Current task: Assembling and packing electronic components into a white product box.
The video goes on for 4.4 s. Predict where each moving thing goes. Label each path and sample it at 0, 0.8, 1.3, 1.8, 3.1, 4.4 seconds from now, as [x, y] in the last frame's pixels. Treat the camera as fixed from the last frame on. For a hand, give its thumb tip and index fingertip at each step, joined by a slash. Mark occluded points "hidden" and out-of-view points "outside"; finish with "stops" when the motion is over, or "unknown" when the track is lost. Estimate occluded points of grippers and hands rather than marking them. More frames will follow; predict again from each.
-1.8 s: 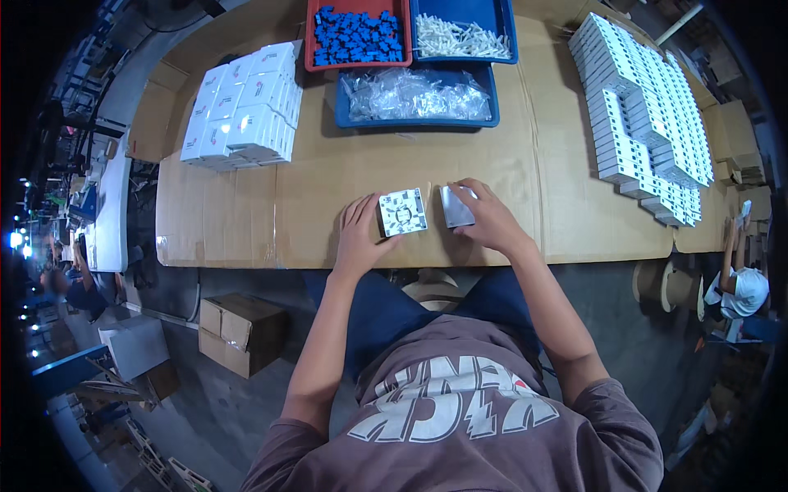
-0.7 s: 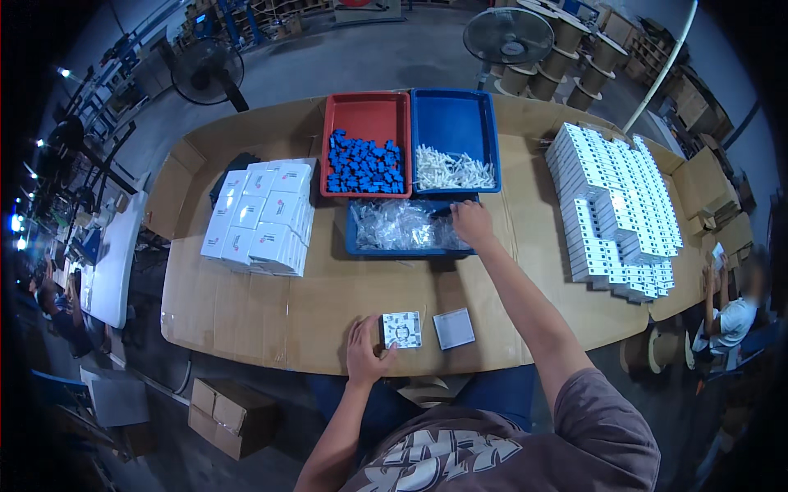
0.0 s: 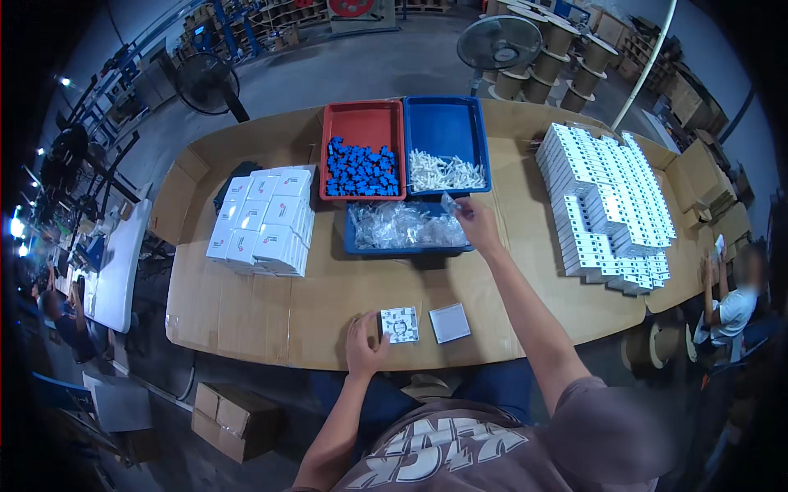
small clear plastic bag: [451, 205] [435, 302] [434, 304] [422, 300] [422, 315] [423, 352]
left hand: [384, 333]/[370, 314] [411, 287]/[416, 289] [432, 315]/[427, 307] [423, 310]/[418, 309] [417, 317]/[398, 293] [418, 333]/[434, 332]
right hand: [456, 212]/[458, 204] [449, 293]/[452, 280] [439, 299]/[444, 290] [433, 310]/[436, 295] [436, 311]/[434, 301] [422, 320]/[419, 355]

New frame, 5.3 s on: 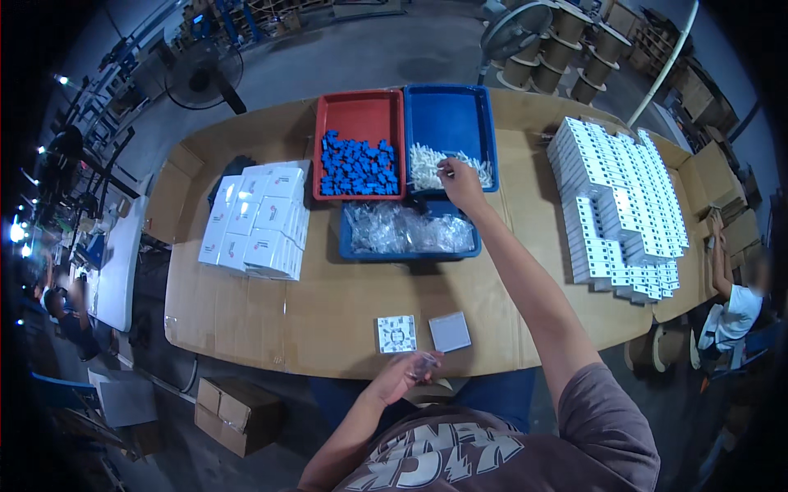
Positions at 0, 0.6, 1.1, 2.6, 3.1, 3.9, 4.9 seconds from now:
small clear plastic bag: [421, 367] [414, 358] [429, 338] [427, 348] [418, 342] [406, 353] [425, 330]
white plastic wall anchor: hidden [423, 146] [486, 190] hidden hidden hidden hidden
left hand: [416, 350]/[435, 355] [417, 346]/[433, 348] [417, 321]/[444, 319] [418, 327]/[438, 325] [409, 330]/[426, 325] [402, 346]/[413, 341] [396, 316]/[431, 310]
right hand: [440, 175]/[438, 168] [427, 145]/[427, 144] [497, 188]/[494, 186] [433, 331]/[410, 320] [431, 301]/[427, 302] [450, 165]/[453, 165] [481, 278]/[480, 264]

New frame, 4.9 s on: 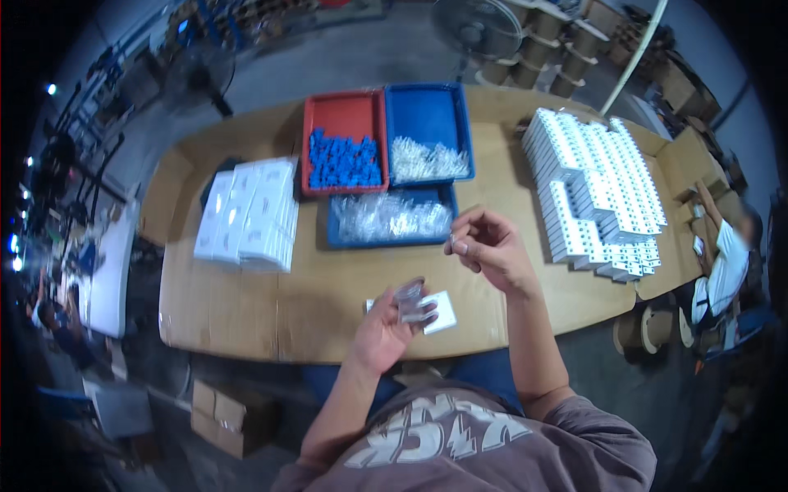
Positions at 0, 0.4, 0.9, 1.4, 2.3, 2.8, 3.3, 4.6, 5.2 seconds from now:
small clear plastic bag: [410, 303] [407, 317] [406, 323] [409, 326] [399, 318] [400, 323] [398, 319] [408, 315] [405, 313]
white plastic wall anchor: [448, 245] [415, 283] [405, 309] hidden hidden hidden hidden hidden hidden
left hand: [382, 289]/[415, 283] [383, 302]/[418, 298] [389, 304]/[414, 302] [394, 308]/[418, 307] [381, 303]/[410, 303] [383, 309]/[410, 311] [382, 304]/[407, 306] [393, 298]/[417, 300] [390, 300]/[413, 294]
right hand: [458, 244]/[455, 232] [421, 285]/[423, 272] [417, 309]/[413, 301] [408, 313]/[402, 314] [417, 228]/[415, 234] [445, 148]/[444, 146] [441, 141]/[443, 139] [415, 302]/[414, 299] [406, 298]/[401, 311]

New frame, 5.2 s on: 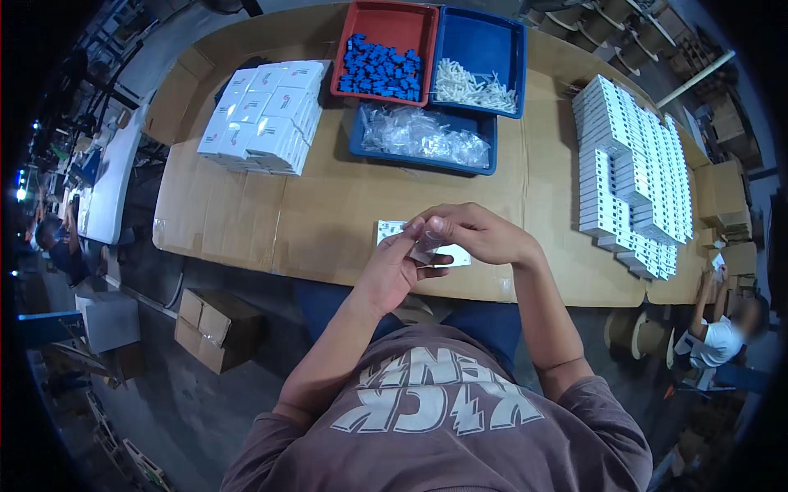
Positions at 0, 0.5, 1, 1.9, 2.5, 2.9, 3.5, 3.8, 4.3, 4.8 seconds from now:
small clear plastic bag: [426, 244] [421, 241] [417, 246] [411, 223] [432, 237] [430, 251] [427, 245] [425, 243] [420, 244] [405, 217]
thin clear splice sleeve: hidden hidden hidden [493, 79] [432, 217] hidden hidden hidden hidden hidden
left hand: [411, 226]/[437, 225] [403, 222]/[433, 230] [403, 229]/[430, 237] [390, 203]/[422, 207] [415, 216]/[444, 223] [417, 228]/[441, 234] [412, 219]/[440, 226] [409, 223]/[440, 230] [400, 224]/[432, 230] [382, 202]/[416, 202]
right hand: [433, 226]/[421, 241] [460, 155]/[453, 163] [493, 95]/[494, 95] [501, 84]/[498, 84] [444, 219]/[440, 213] [441, 246]/[433, 241] [434, 232]/[425, 234] [458, 179]/[449, 182] [503, 85]/[502, 82] [499, 85]/[494, 81]

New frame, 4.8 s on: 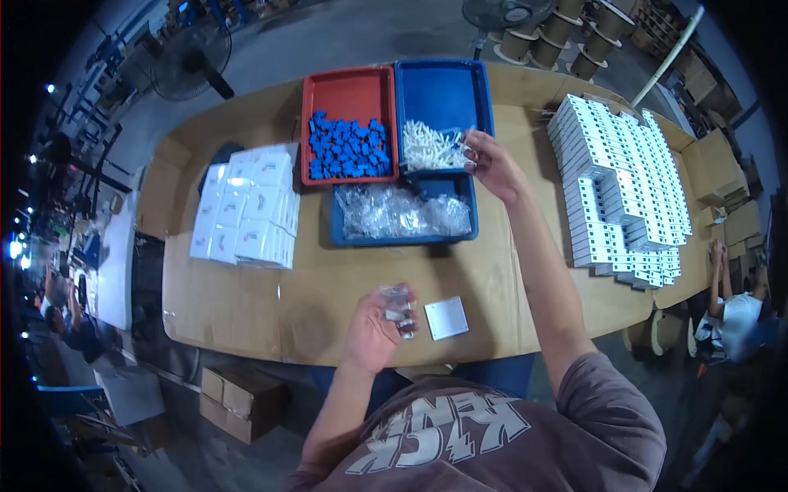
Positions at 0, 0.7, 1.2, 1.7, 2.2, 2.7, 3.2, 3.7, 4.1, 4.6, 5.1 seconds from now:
small clear plastic bag: [395, 303] [419, 309] [418, 336] [415, 344] [417, 323] [422, 311] [424, 311] [425, 310] [420, 312] [420, 315] [404, 322]
thin clear splice sleeve: [461, 138] [451, 284] [423, 318] hidden hidden hidden hidden hidden hidden hidden hidden
left hand: [371, 291]/[404, 286] [398, 296]/[433, 289] [399, 324]/[426, 314] [395, 327]/[423, 320] [409, 320]/[415, 311] [413, 311]/[417, 302] [411, 307]/[414, 300] [417, 305]/[418, 301] [414, 309]/[415, 302] [410, 309]/[411, 303] [374, 299]/[399, 297]
right hand: [472, 139]/[467, 135] [469, 286]/[463, 278] [429, 320]/[428, 309] [431, 342]/[431, 332] [437, 319]/[435, 306] [436, 308]/[434, 300] [435, 300]/[435, 296] [431, 302]/[428, 299] [426, 305]/[425, 302] [425, 309]/[427, 306] [429, 325]/[425, 321]

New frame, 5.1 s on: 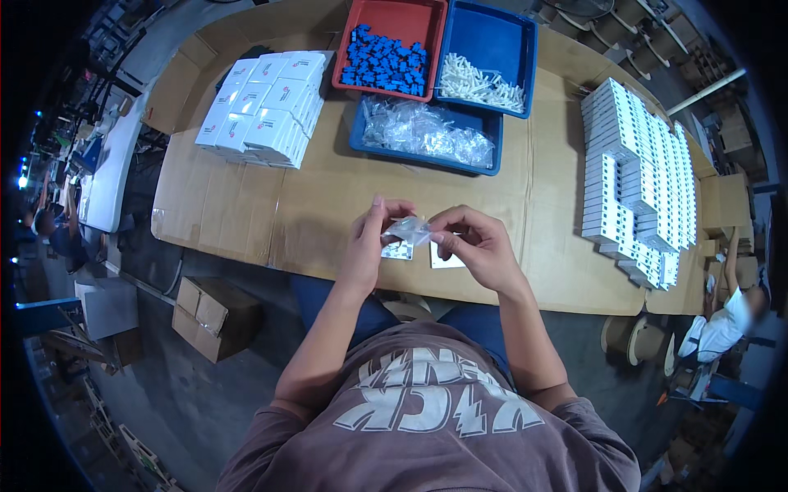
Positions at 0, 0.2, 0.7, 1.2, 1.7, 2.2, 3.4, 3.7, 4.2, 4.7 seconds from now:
small clear plastic bag: [410, 231] [414, 236] [419, 231] [420, 230] [403, 227] [398, 237] [393, 247] [394, 245] [404, 244] [404, 239]
left hand: [383, 202]/[407, 208] [394, 214]/[413, 215] [402, 222]/[405, 215] [411, 237]/[413, 219] [397, 228]/[400, 216] [388, 242]/[387, 236] [386, 264]/[386, 248] [385, 264]/[386, 244] [397, 261]/[391, 233] [398, 257]/[382, 212]
right hand: [437, 237]/[433, 232] [441, 243]/[435, 235] [436, 240]/[433, 228] [434, 240]/[430, 221] [419, 229]/[417, 219] [408, 244]/[410, 236] [408, 249]/[412, 247] [409, 250]/[411, 246] [422, 251]/[420, 243] [424, 238]/[420, 229]

